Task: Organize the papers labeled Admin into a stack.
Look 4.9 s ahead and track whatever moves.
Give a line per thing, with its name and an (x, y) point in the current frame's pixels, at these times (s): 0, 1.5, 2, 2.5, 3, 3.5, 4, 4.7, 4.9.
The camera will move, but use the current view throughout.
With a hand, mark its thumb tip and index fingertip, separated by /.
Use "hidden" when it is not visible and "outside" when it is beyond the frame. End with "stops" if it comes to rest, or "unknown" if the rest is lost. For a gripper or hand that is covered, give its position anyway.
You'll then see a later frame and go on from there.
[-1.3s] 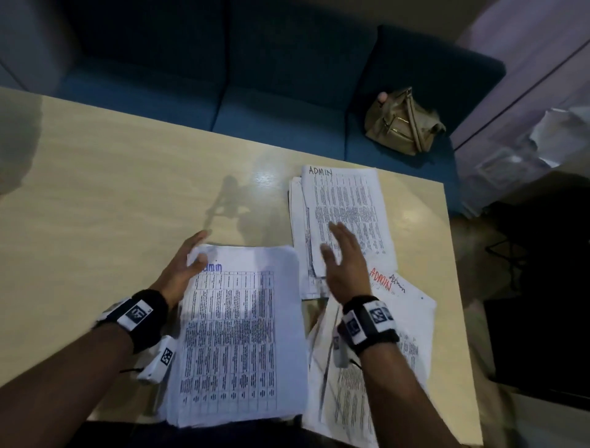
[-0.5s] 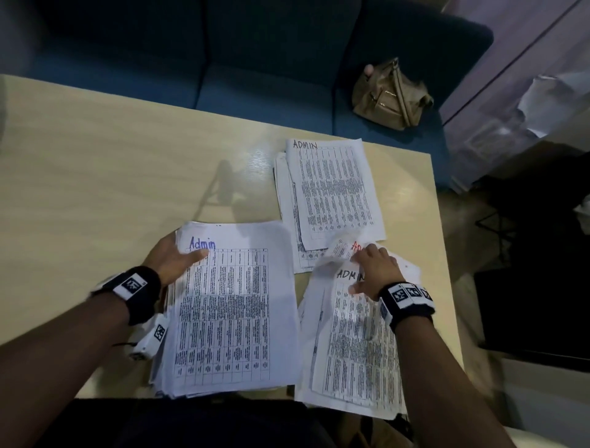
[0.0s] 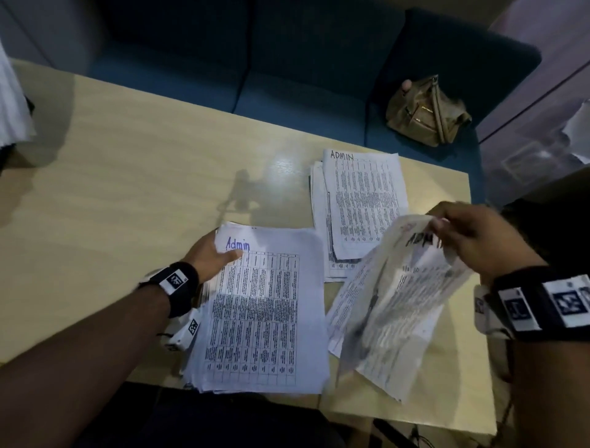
thick stack of Admin papers: (263, 309) (262, 315) (262, 313) (263, 315) (261, 315) (252, 323) (260, 318) (261, 308) (260, 305)
bunch of sheets with black ADMIN on top: (406, 291) (277, 312) (275, 311) (278, 309) (278, 311) (280, 323) hidden hidden hidden
sheets marked red ADMIN and black Admin: (387, 356) (387, 356) (387, 299) (364, 215) (352, 219) (333, 215) (266, 307) stops
printed sheet marked black ADMIN: (366, 201) (366, 201) (366, 201) (366, 201) (356, 172) (343, 187) (269, 228) (262, 223) (260, 222)
left hand: (243, 250)/(239, 234) (241, 249)/(237, 214) (241, 249)/(236, 215) (241, 248)/(235, 217) (240, 249)/(237, 219) (240, 241)/(241, 223) (216, 208)/(241, 218) (214, 208)/(239, 221) (216, 212)/(228, 205)
right hand: (426, 222)/(426, 235) (426, 266)/(446, 264) (420, 296)/(425, 298) (397, 199)/(412, 197) (395, 206)/(399, 201) (392, 203)/(398, 205) (323, 272)/(337, 255) (322, 274)/(321, 262) (345, 251)/(347, 241)

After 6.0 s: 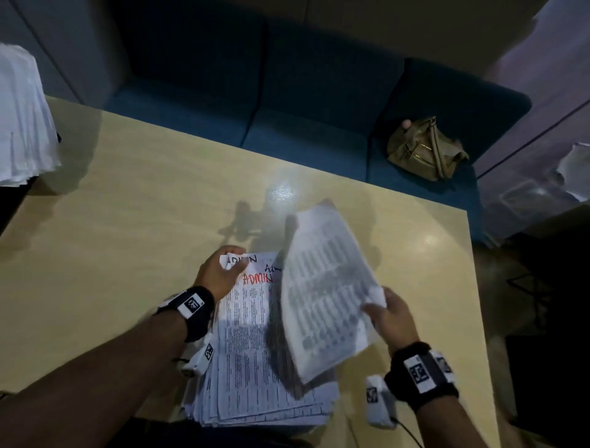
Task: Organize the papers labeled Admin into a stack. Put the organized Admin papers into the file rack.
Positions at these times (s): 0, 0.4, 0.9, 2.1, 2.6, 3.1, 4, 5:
thick stack of Admin papers: (254, 346) (268, 346) (268, 343) (276, 330) (277, 293) (287, 235) (290, 237) outside
thin pile of sheets marked red ADMIN: (327, 291) (284, 329) (275, 338) (279, 328) hidden hidden hidden hidden
left hand: (245, 257)/(246, 253) (249, 259)/(247, 254) (244, 261)/(244, 253) (254, 269)/(240, 234) (253, 243)/(253, 233) (242, 238)/(238, 193) (220, 255)/(241, 231) outside
right hand: (366, 302)/(363, 290) (326, 323)/(329, 316) (318, 316)/(327, 278) (322, 266)/(344, 260) (312, 246)/(320, 251) (311, 240)/(334, 223) (304, 249)/(318, 235) outside

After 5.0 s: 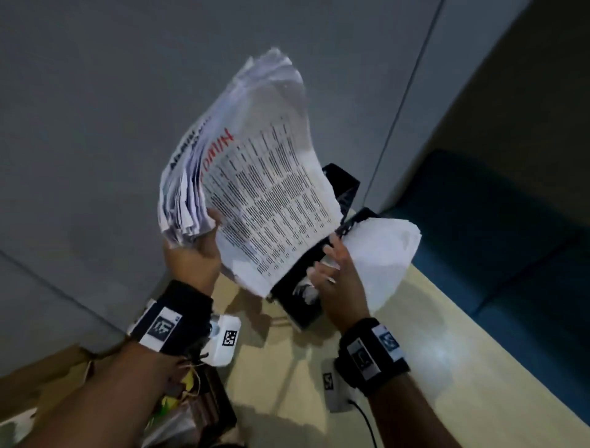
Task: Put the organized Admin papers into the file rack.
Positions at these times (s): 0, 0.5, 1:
thick stack of Admin papers: (254, 180) (274, 163) (311, 201)
right hand: (315, 272)/(333, 238) (266, 224)/(288, 197) (280, 237)/(282, 217)

